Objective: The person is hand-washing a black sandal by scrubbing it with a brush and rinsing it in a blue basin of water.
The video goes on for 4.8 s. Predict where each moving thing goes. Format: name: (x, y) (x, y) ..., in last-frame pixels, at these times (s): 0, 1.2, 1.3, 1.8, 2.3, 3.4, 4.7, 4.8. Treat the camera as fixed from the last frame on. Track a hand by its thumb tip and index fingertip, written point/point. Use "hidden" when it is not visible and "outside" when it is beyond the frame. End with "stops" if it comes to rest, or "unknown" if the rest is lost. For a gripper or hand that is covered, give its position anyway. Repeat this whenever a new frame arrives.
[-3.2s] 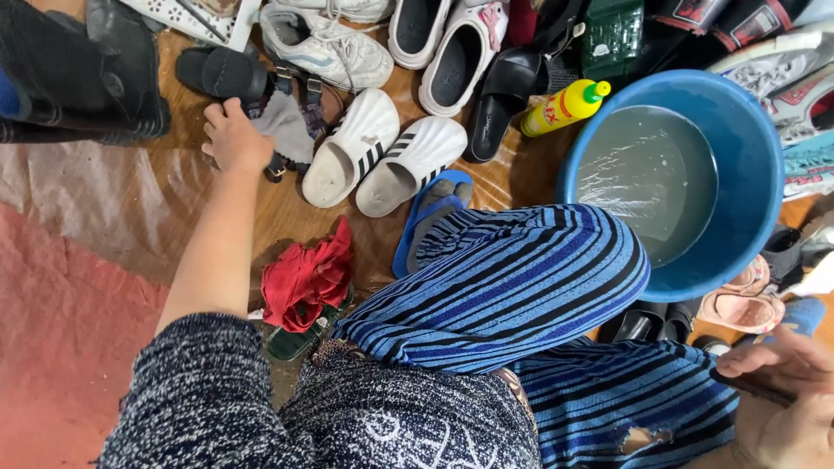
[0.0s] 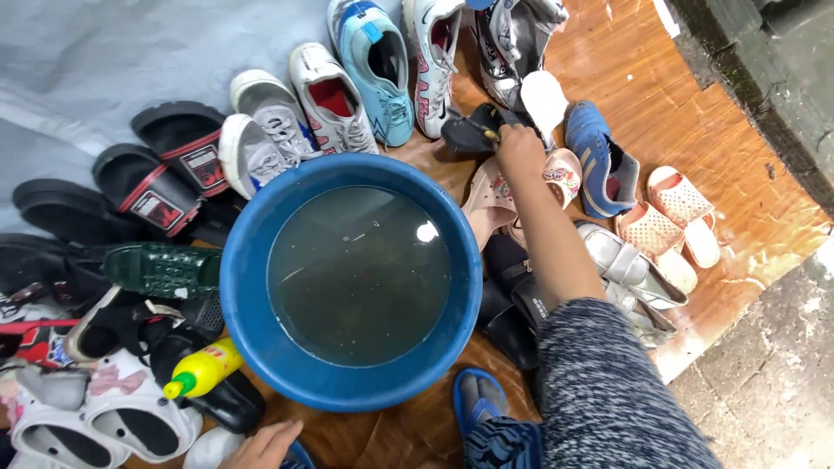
black perforated slide sandal: (477, 132) (155, 409) (150, 405) (161, 380) (158, 364) (191, 369) (151, 363) (154, 367)
thin dark scrubbing brush: (489, 134) (321, 349) (355, 245) (388, 301) (255, 383) (267, 379) (303, 333) (278, 377)
left hand: outside/(298, 422) outside/(29, 466) outside/(24, 465) (45, 450)/(72, 419) (39, 433)/(64, 410) (74, 422)/(99, 392) (10, 452)/(43, 411) (19, 450)/(52, 413)
right hand: (496, 143)/(505, 136) (306, 332)/(275, 322) (383, 272)/(386, 245) (398, 318)/(392, 299) (287, 398)/(268, 387) (296, 384)/(260, 386) (330, 357)/(314, 340) (300, 385)/(275, 382)

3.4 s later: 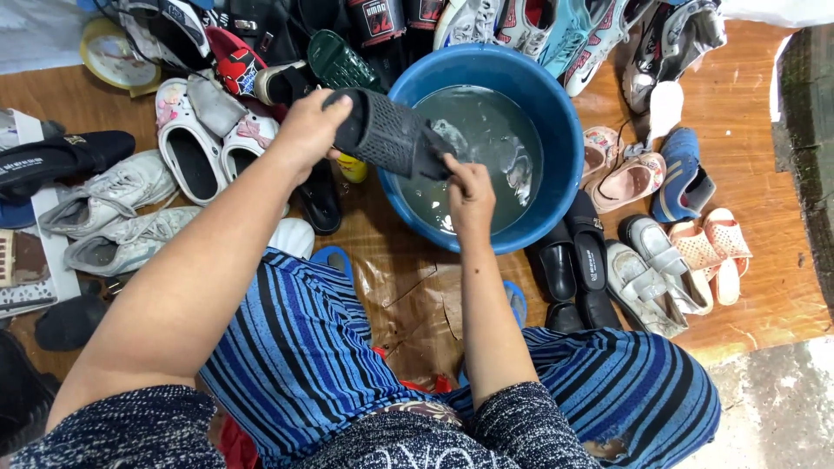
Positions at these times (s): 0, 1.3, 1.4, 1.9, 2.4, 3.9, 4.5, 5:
black perforated slide sandal: (388, 134) (376, 110) (378, 113) (372, 117) (375, 112) (412, 134) (436, 157) (396, 147)
thin dark scrubbing brush: (446, 160) (461, 159) (445, 169) (457, 161) (458, 161) (459, 147) (452, 170) (471, 170)
left hand: (348, 99)/(349, 102) (319, 86)/(328, 84) (324, 89)/(333, 89) (320, 92)/(329, 92) (321, 85)/(329, 83) (373, 112)/(365, 110) (412, 131)/(388, 98) (365, 116)/(364, 112)
right hand: (454, 180)/(447, 157) (468, 188)/(467, 167) (451, 187)/(446, 168) (468, 187)/(463, 168) (469, 184)/(460, 163) (441, 165)/(444, 153) (449, 189)/(459, 190) (475, 181)/(469, 155)

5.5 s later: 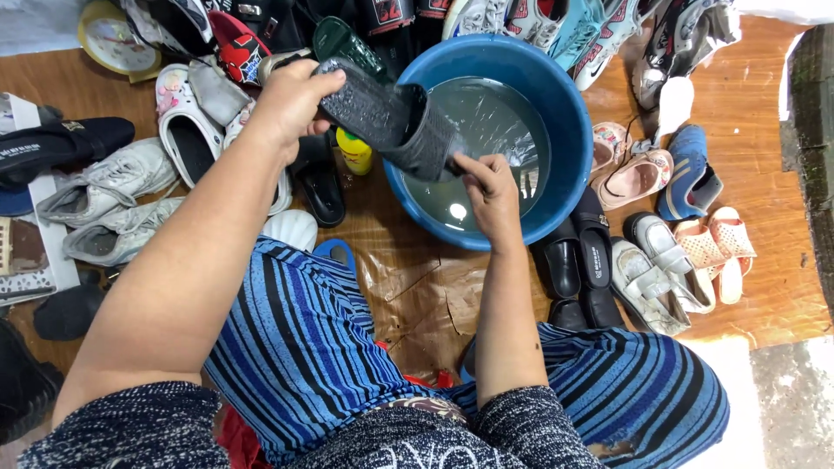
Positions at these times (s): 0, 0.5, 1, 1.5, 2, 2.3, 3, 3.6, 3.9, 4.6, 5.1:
black perforated slide sandal: (391, 120) (381, 109) (386, 124) (393, 138) (401, 124) (397, 123) (403, 127) (406, 120) (398, 115) (397, 118) (385, 114)
thin dark scrubbing brush: (457, 169) (455, 169) (475, 202) (439, 170) (451, 159) (447, 158) (472, 153) (471, 145) (460, 161) (475, 160) (478, 165)
left hand: (336, 76)/(343, 80) (324, 68)/(331, 66) (352, 106)/(349, 99) (369, 137)/(372, 122) (380, 122)/(387, 109) (376, 122)/(386, 107) (368, 121)/(364, 109) (362, 111)/(364, 108) (353, 100)/(358, 102) stops
right hand: (467, 181)/(455, 158) (470, 187)/(459, 166) (486, 208)/(485, 210) (447, 192)/(439, 162) (461, 181)/(457, 162) (463, 186)/(454, 163) (478, 182)/(477, 162) (474, 177)/(476, 154) (470, 188)/(465, 164) (483, 189)/(484, 169) (490, 193)/(488, 173)

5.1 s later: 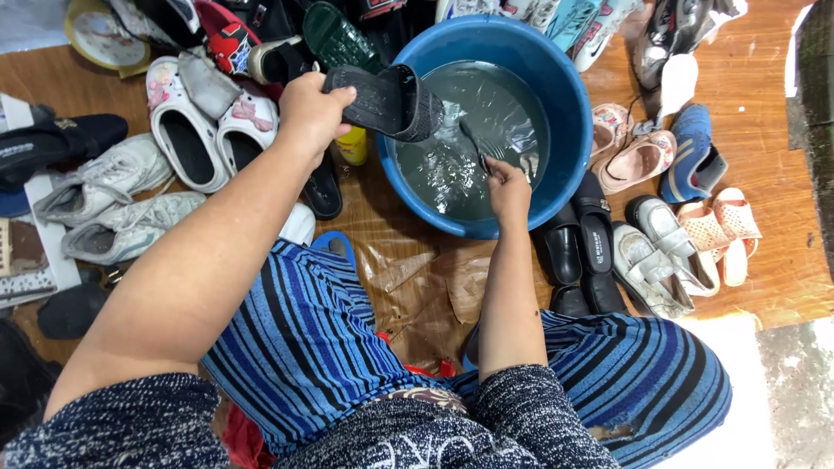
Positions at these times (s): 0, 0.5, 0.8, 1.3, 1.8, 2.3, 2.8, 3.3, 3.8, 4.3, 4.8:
black perforated slide sandal: (383, 103) (385, 102) (402, 113) (399, 87) (400, 95) (412, 83) (395, 83) (393, 71) (401, 92) stops
thin dark scrubbing brush: (480, 154) (471, 153) (482, 142) (435, 141) (406, 149) (422, 137) (479, 118) (447, 135) (463, 132) (455, 137) (471, 132)
left hand: (346, 91)/(350, 94) (334, 77)/(343, 88) (348, 87)/(355, 98) (355, 84)/(363, 83) (361, 90)/(371, 93) (361, 82)/(364, 82) (355, 80)/(349, 61) (342, 80)/(346, 55) (345, 97)/(354, 65) (351, 109)/(361, 70) (351, 100)/(373, 77)
right hand: (492, 182)/(490, 161) (481, 175)/(476, 156) (492, 171)/(491, 149) (441, 172)/(440, 146) (409, 179)/(411, 152) (431, 164)/(429, 137) (494, 146)/(489, 123) (452, 169)/(453, 143) (467, 164)/(469, 141) (456, 165)/(458, 137) (475, 167)/(475, 145)

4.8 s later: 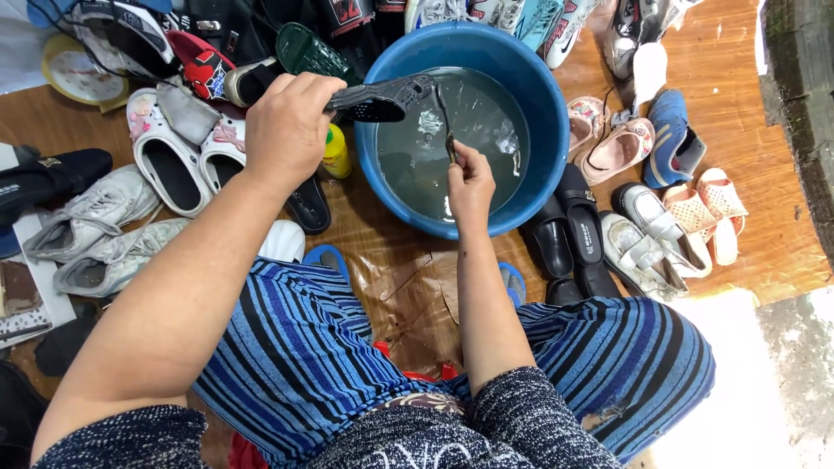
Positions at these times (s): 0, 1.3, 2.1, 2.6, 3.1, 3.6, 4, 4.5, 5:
black perforated slide sandal: (378, 99) (371, 119) (370, 116) (377, 114) (374, 106) (370, 94) (372, 94) (378, 100) (370, 110)
thin dark scrubbing brush: (448, 133) (420, 153) (440, 143) (429, 134) (438, 137) (418, 141) (414, 144) (380, 159) (374, 167)
left hand: (324, 113)/(342, 88) (326, 114)/(342, 104) (323, 124)/(326, 96) (325, 121)/(327, 101) (321, 116)/(328, 106) (312, 100)/(311, 89) (316, 103)/(326, 97) (326, 105)/(336, 106) (334, 111)/(338, 106)
right hand: (455, 167)/(454, 146) (426, 172)/(414, 146) (446, 169)/(445, 148) (434, 167)/(434, 144) (442, 170)/(442, 149) (426, 174)/(425, 150) (416, 174)/(420, 148) (387, 186)/(386, 162) (386, 190)/(380, 166)

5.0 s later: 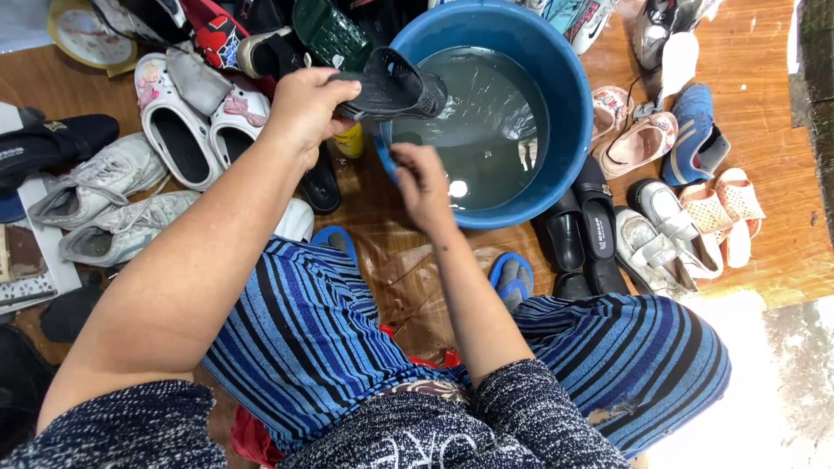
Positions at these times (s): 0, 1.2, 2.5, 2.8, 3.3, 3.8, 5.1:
black perforated slide sandal: (388, 89) (389, 91) (394, 83) (393, 80) (389, 78) (428, 111) (435, 102)
thin dark scrubbing brush: (388, 150) (405, 131) (380, 176) (360, 176) (361, 176) (421, 157) (419, 159)
left hand: (352, 88)/(355, 82) (346, 105)/(347, 75) (351, 104)/(353, 68) (352, 101)/(350, 64) (351, 102)/(349, 67) (389, 153)/(397, 105) (381, 157)/(384, 122)
right hand: (400, 174)/(395, 148) (409, 167)/(409, 146) (372, 183)/(382, 158) (353, 196)/(364, 170) (354, 190)/(364, 168) (434, 140)/(439, 135) (435, 137)/(418, 138)

